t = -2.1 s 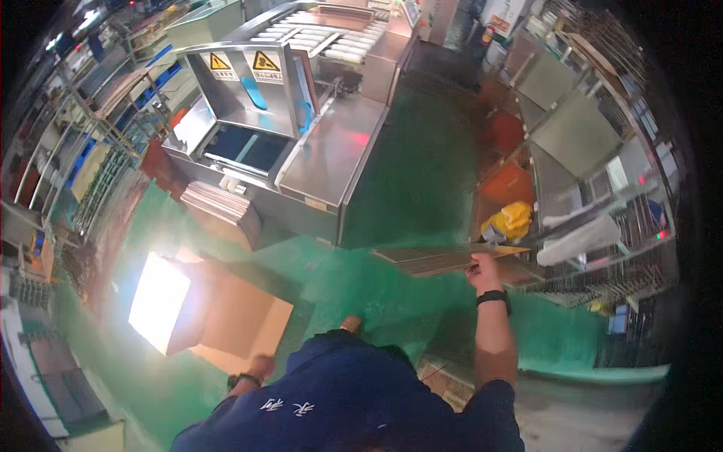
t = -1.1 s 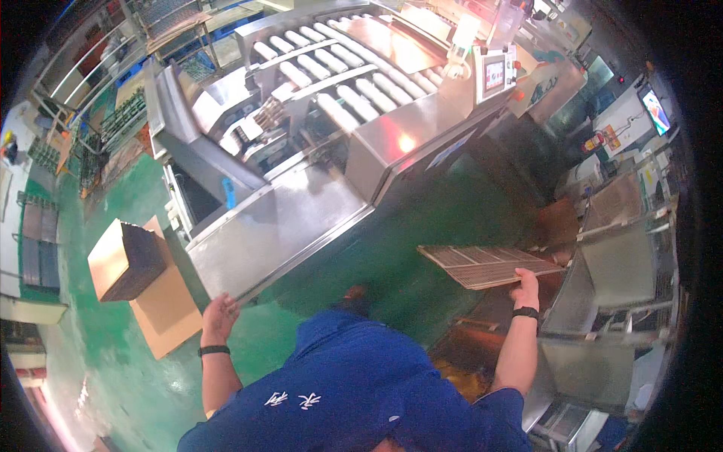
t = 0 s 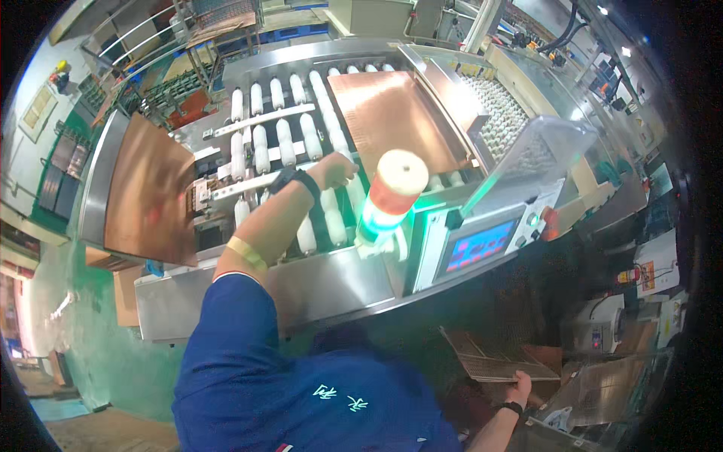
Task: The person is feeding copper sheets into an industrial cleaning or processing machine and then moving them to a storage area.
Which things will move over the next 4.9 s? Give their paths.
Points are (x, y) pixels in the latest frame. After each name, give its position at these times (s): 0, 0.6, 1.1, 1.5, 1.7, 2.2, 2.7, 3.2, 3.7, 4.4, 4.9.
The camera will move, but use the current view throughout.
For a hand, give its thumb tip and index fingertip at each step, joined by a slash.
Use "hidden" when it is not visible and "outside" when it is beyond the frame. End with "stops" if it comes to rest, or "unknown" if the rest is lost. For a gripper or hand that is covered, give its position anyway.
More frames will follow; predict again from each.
patterned circuit board panel: (493, 359) (507, 359) (507, 361) (506, 360) (505, 358) (502, 355) (506, 345) (518, 318) (554, 302) (583, 302) (583, 304)
copper sheet: (395, 120) (407, 120) (406, 123) (407, 122) (407, 123) (409, 120) (334, 86) hidden (564, 61) (520, 128) (527, 133)
left hand: (352, 170)/(352, 173) (378, 164)/(376, 169) (374, 160)/(374, 161) (372, 160)/(369, 163) (371, 162)/(370, 163) (379, 141)/(380, 142) (254, 112)/(258, 108) (98, 22)/(113, 23) (573, 95)/(573, 92) (496, 141)/(496, 144) (523, 155)/(522, 154)
right hand: (519, 372)/(518, 372) (523, 367)/(522, 369) (521, 369)/(522, 368) (521, 368)/(519, 369) (521, 366)/(520, 366) (516, 363)/(517, 361) (520, 354)/(519, 353) (534, 328)/(531, 329) (568, 317)/(567, 318) (593, 313)/(592, 313) (592, 317)/(591, 317)

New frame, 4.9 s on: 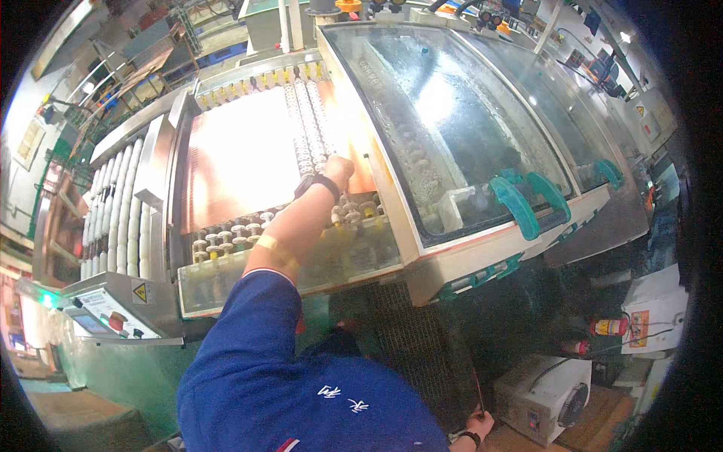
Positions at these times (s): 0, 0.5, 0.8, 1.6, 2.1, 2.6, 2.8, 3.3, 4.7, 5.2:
patterned circuit board panel: (477, 390) (465, 374) (470, 384) (469, 369) (472, 364) (469, 341) (459, 335) (454, 322) (456, 319) (457, 307)
copper sheet: (348, 138) (336, 157) hidden hidden hidden hidden hidden hidden hidden hidden
copper sheet: (243, 156) (243, 156) (243, 156) (268, 136) (262, 147) (259, 163) stops
left hand: (342, 175)/(342, 174) (340, 176)/(334, 151) (357, 177)/(350, 156) (306, 164)/(280, 148) (314, 168)/(300, 149) (200, 309)/(197, 298) (198, 330)/(194, 320) (140, 365)/(133, 358) (103, 343)/(87, 338) (98, 349)/(82, 344)
right hand: (487, 413)/(485, 411) (483, 395)/(480, 397) (486, 400)/(484, 401) (486, 385)/(484, 387) (485, 384)/(482, 387) (490, 361)/(487, 359) (488, 350)/(486, 350) (479, 343)/(484, 348) (491, 337)/(483, 341) (481, 327)/(481, 328)

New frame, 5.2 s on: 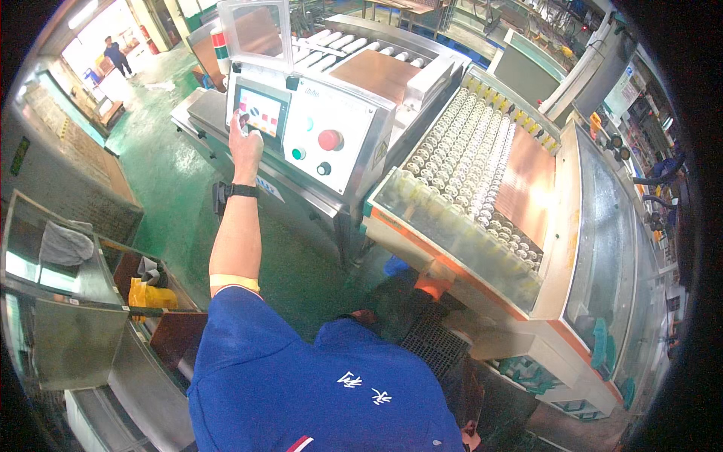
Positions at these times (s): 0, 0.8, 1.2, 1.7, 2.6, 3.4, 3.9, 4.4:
patterned circuit board panel: (472, 395) (471, 398) (467, 400) (463, 400) (458, 411) (455, 418) (447, 426) (461, 421)
copper sheet: (378, 75) (378, 75) (378, 75) (378, 75) (378, 75) (489, 163) (501, 168) (495, 169)
left hand: (251, 133)/(239, 111) (245, 142)/(231, 123) (298, 164)/(298, 142) (423, 209)/(438, 196) (444, 215)/(454, 207) (452, 180)/(435, 148) (472, 197)/(454, 167) (468, 187)/(452, 165)
right hand: (471, 424)/(467, 426) (468, 425)/(466, 430) (470, 433)/(469, 426) (462, 438)/(462, 432) (457, 445)/(455, 441) (449, 449)/(451, 444) outside/(442, 449) (450, 446)/(449, 446)

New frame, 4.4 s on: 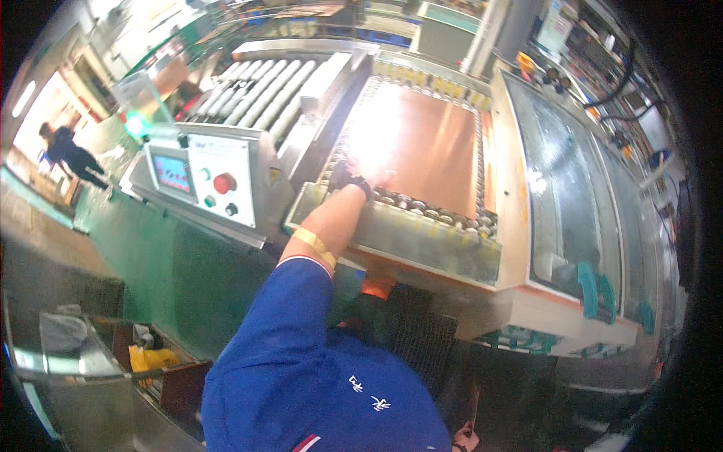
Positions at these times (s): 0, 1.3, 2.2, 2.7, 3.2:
patterned circuit board panel: (473, 401) hidden (467, 387) (465, 378) (468, 372)
copper sheet: (418, 147) (418, 177) stops
left hand: (394, 174)/(373, 157) (267, 307)/(270, 311) (276, 324)/(276, 322) (276, 325)/(274, 327) (237, 276)/(240, 275)
right hand: (469, 429)/(469, 428) (475, 398)/(480, 405) (473, 417)/(471, 414) (479, 406)/(479, 406) (483, 396)/(480, 398)

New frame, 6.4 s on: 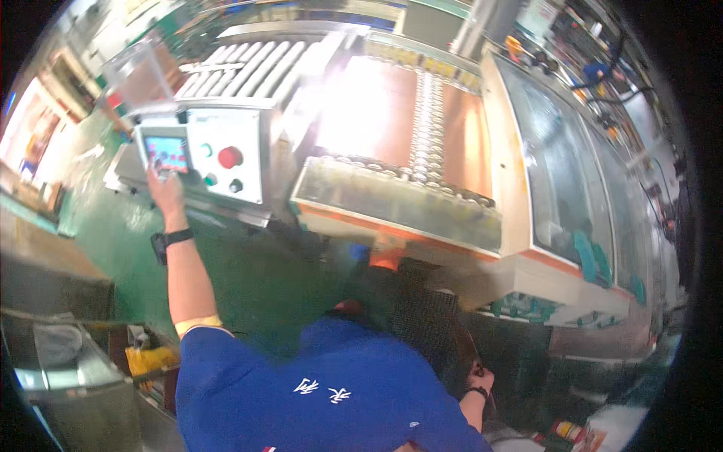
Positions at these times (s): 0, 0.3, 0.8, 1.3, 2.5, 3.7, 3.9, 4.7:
patterned circuit board panel: (467, 341) (463, 340) (462, 338) (466, 337) (465, 341) (460, 367) (459, 371) (459, 376)
copper sheet: (367, 111) (367, 111) (367, 111) (367, 111) (367, 111) (409, 108) (426, 112) (442, 118)
left hand: (169, 172)/(158, 157) (179, 164)/(165, 148) (170, 167)/(155, 154) (174, 164)/(158, 152) (171, 166)/(159, 155) (412, 158)/(390, 143) (428, 159)/(408, 154) (433, 159)/(422, 145)
right hand: (481, 365)/(479, 362) (476, 369)/(473, 371) (479, 364)/(476, 364) (484, 369)/(480, 363) (485, 366)/(480, 364) (467, 402)/(467, 398) (466, 404)/(466, 401) (462, 405)/(460, 403)

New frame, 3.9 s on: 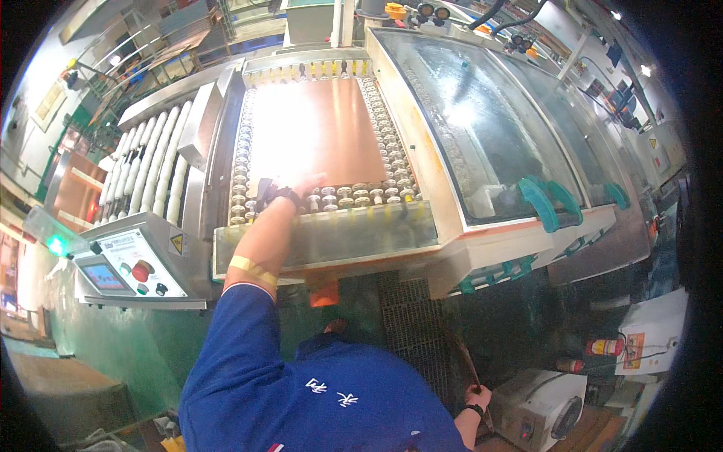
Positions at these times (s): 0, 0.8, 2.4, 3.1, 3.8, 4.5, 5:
patterned circuit board panel: (465, 359) (469, 362) (461, 331) (465, 341) stops
copper sheet: (316, 132) (339, 129) (358, 130) stops
left hand: (335, 180)/(319, 180) (346, 174)/(332, 163) (252, 298)/(254, 290) (265, 290)/(266, 281) (262, 290)/(263, 282) stops
right hand: (483, 388)/(483, 385) (482, 388)/(479, 387) (492, 349)/(487, 347) (489, 363)/(486, 359) stops

